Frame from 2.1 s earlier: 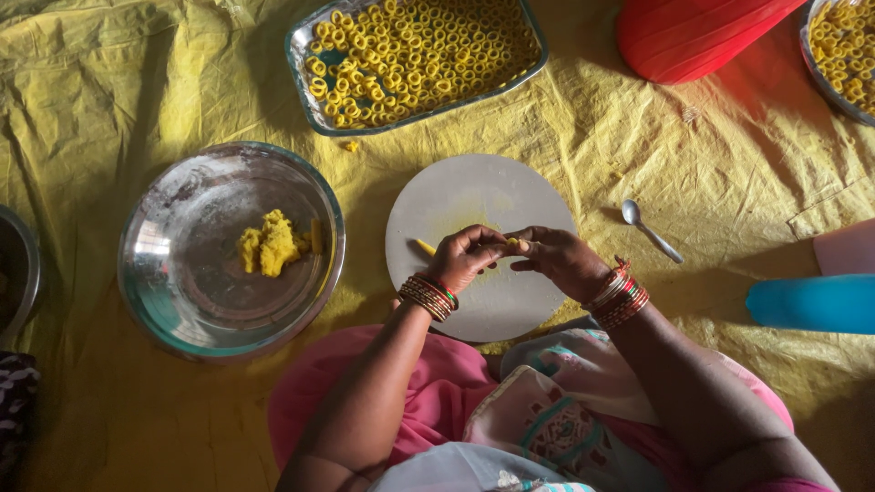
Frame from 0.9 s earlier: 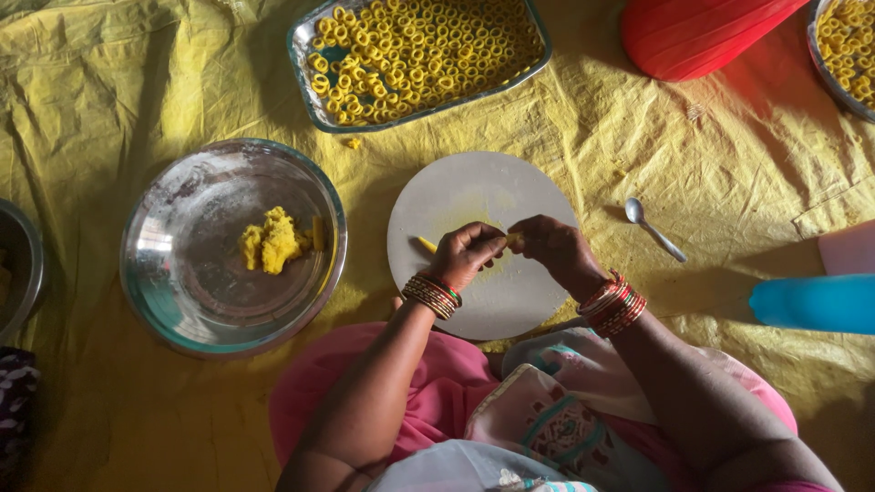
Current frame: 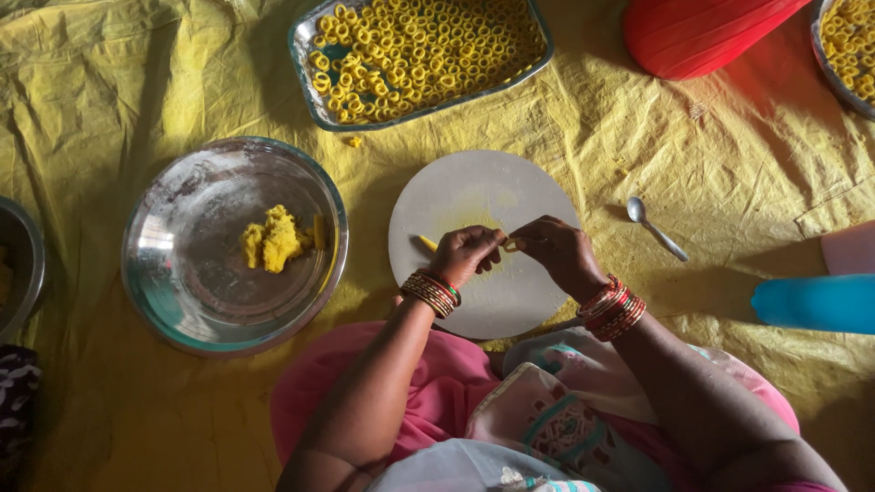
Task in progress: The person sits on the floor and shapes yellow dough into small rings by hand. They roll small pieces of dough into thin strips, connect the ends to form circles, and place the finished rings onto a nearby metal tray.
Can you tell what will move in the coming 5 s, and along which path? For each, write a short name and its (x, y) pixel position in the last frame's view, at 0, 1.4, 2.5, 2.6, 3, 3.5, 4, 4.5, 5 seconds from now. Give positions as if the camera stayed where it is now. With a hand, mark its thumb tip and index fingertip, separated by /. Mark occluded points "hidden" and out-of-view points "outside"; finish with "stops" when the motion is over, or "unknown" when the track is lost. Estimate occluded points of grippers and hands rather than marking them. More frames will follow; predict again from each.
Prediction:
left hand: (501, 237)/(502, 248) (512, 252)/(506, 256) (506, 278)/(498, 269) (503, 280)/(495, 272) (493, 257)/(493, 260) (505, 264)/(506, 243) (484, 241)/(473, 223) (467, 218)/(463, 221) (471, 220)/(462, 220)
right hand: (517, 245)/(516, 237) (514, 261)/(517, 251) (497, 204)/(498, 206) (457, 153)/(458, 127) (492, 206)/(487, 202) (514, 293)/(507, 264) (528, 268)/(526, 262) (511, 223)/(517, 195) (487, 263)/(485, 228)

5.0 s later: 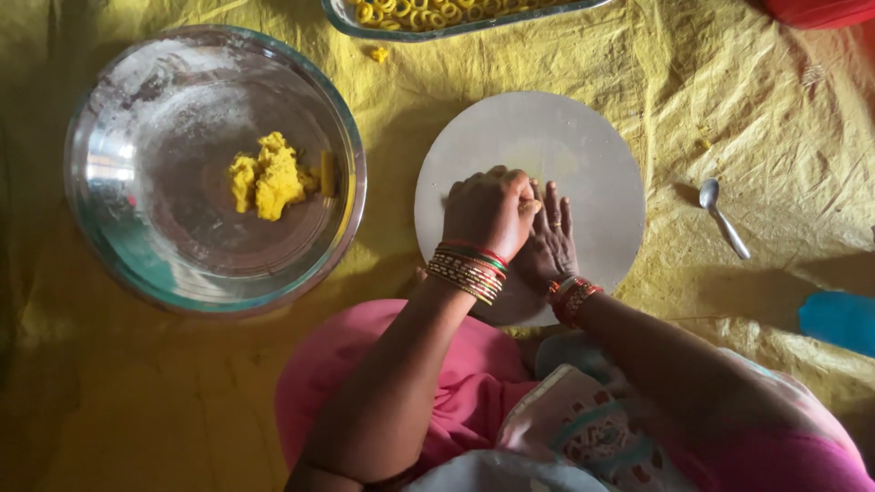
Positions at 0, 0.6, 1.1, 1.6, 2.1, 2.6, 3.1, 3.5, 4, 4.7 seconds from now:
yellow dough strip / ring: hidden hidden hidden hidden hidden hidden hidden hidden (552, 264) (619, 302)
left hand: (535, 203)/(524, 202) (537, 215)/(525, 213) (534, 216)/(524, 214) (535, 217)/(523, 213) (536, 222)/(524, 218) (536, 223)/(521, 220) (535, 225)/(521, 221) (532, 223)/(519, 220) (523, 209)/(513, 210) (560, 250)/(559, 237)
right hand: (515, 227)/(521, 185) (531, 206)/(534, 159) (530, 201)/(531, 156) (526, 212)/(525, 167) (526, 209)/(526, 165) (526, 211)/(526, 165) (521, 209)/(520, 163) (512, 205)/(518, 153) (559, 264)/(556, 244) (603, 274)/(585, 271)

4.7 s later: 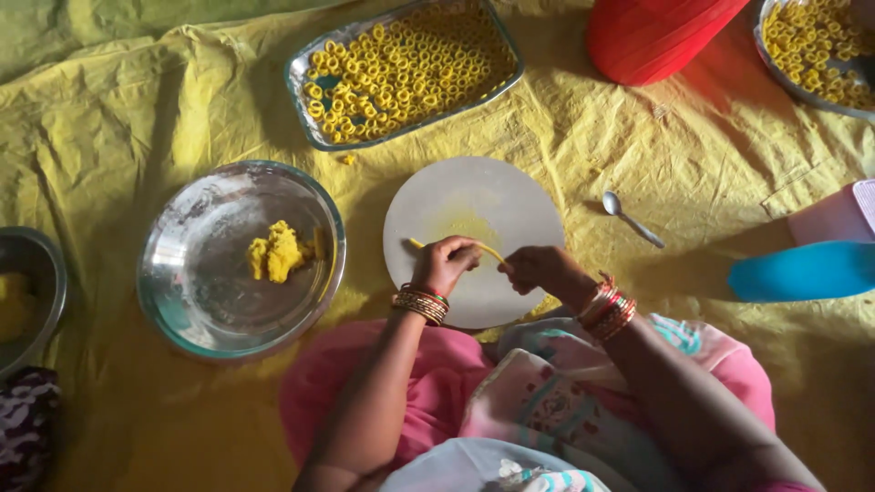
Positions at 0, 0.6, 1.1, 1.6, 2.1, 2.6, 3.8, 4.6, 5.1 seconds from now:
yellow dough strip / ring: (489, 251) (499, 242) (494, 256) (507, 248) (501, 248) (506, 254) (512, 243) hidden hidden
left hand: (477, 251)/(478, 245) (499, 270)/(498, 270) (491, 263)/(493, 260) (472, 240)/(478, 242) (493, 254)/(492, 239) (460, 226)/(458, 227) (467, 233)/(464, 233) (447, 219)/(440, 219) (450, 222)/(445, 226)
right hand: (513, 262)/(505, 267) (506, 245)/(498, 245) (501, 263)/(499, 251) (511, 248)/(505, 252) (509, 252)/(502, 254) (509, 256)/(504, 257) (518, 243)/(515, 245) (501, 225)/(506, 225) (454, 216)/(445, 208)

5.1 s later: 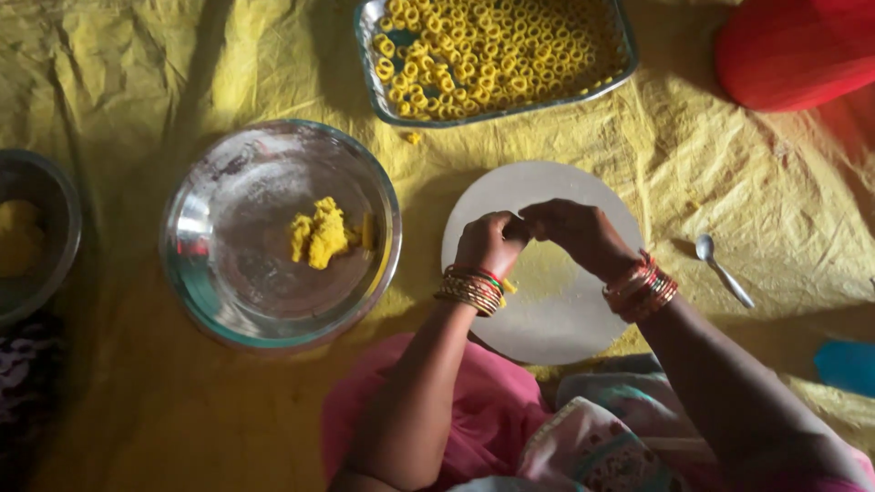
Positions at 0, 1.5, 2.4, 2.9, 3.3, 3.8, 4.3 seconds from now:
short yellow dough roll: hidden (498, 298) (561, 260) (568, 262) (573, 268) hidden hidden
left hand: (529, 229)/(520, 230) (521, 235)/(503, 227) (523, 240)/(505, 229) (523, 243)/(504, 230) (527, 243)/(507, 230) (528, 252)/(509, 239) (529, 308)/(513, 282)
right hand: (536, 224)/(526, 211) (496, 302)/(500, 296) (567, 264)/(575, 259) (572, 260)/(573, 259) (583, 254)/(581, 245) (525, 299)/(532, 250) (526, 279)/(537, 234)

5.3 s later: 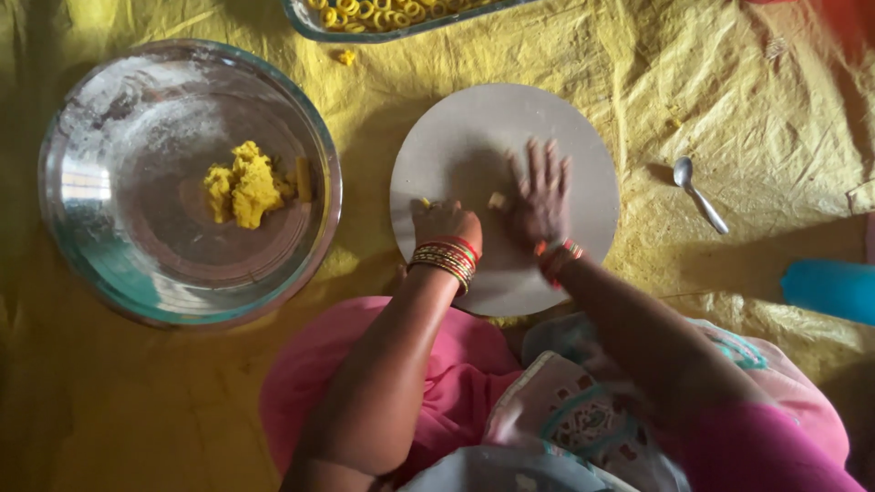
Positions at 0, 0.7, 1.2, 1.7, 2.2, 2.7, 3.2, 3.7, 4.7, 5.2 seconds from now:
short yellow dough roll: hidden hidden hidden hidden hidden hidden (540, 230) (537, 222) (555, 240) (561, 240)
left hand: (469, 243)/(465, 237) (464, 231)/(463, 225) (467, 214)/(464, 214) (464, 214)/(461, 217) (468, 212)/(465, 215) (471, 212)/(468, 214) (469, 209)/(468, 211) (470, 208)/(467, 205) (475, 211)/(477, 212) (477, 217)/(476, 215)
right hand: (494, 196)/(514, 149) (497, 198)/(520, 151) (493, 199)/(510, 152) (496, 200)/(522, 158) (505, 207)/(518, 162) (505, 194)/(536, 160) (540, 175)/(571, 143) (535, 209)/(535, 200) (477, 196)/(491, 144) (486, 203)/(502, 155)

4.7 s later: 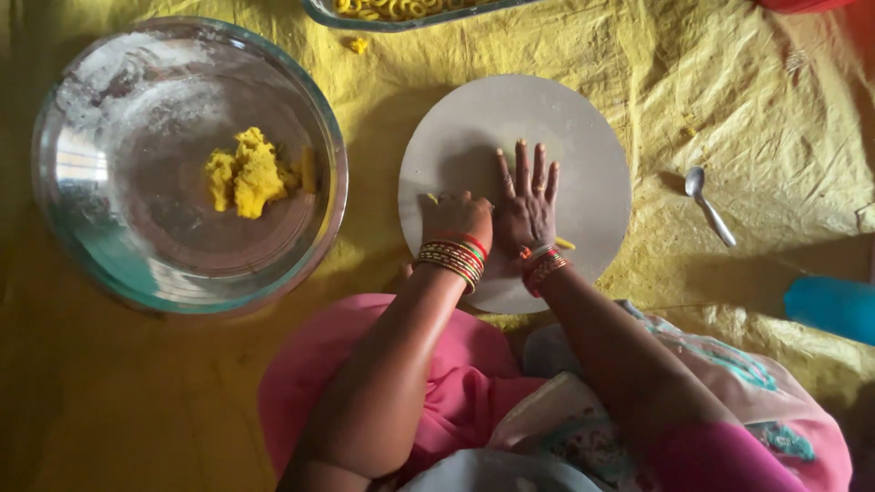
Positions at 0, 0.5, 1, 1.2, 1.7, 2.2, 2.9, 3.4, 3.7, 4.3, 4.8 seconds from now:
short yellow dough roll: (558, 242) (562, 241) (555, 226) (552, 220) (545, 206) hidden hidden (501, 232) (521, 228) (564, 221) hidden
left hand: (478, 209)/(479, 209) (479, 214)/(477, 212) (480, 223)/(475, 219) (480, 221)/(476, 213) (481, 222)/(478, 217) (482, 223)/(478, 215) (481, 224)/(479, 217) (483, 222)/(475, 217) (480, 226)/(474, 223) (471, 226)/(467, 223) (475, 224)/(470, 215)
right hand: (480, 192)/(498, 140) (488, 200)/(508, 152) (529, 195)/(554, 147) (519, 238)/(534, 186) (540, 161)/(565, 110) (517, 207)/(532, 152) (516, 192)/(540, 136) (491, 229)/(498, 172) (510, 142)/(542, 92) (476, 174)/(499, 124) (507, 193)/(531, 140)

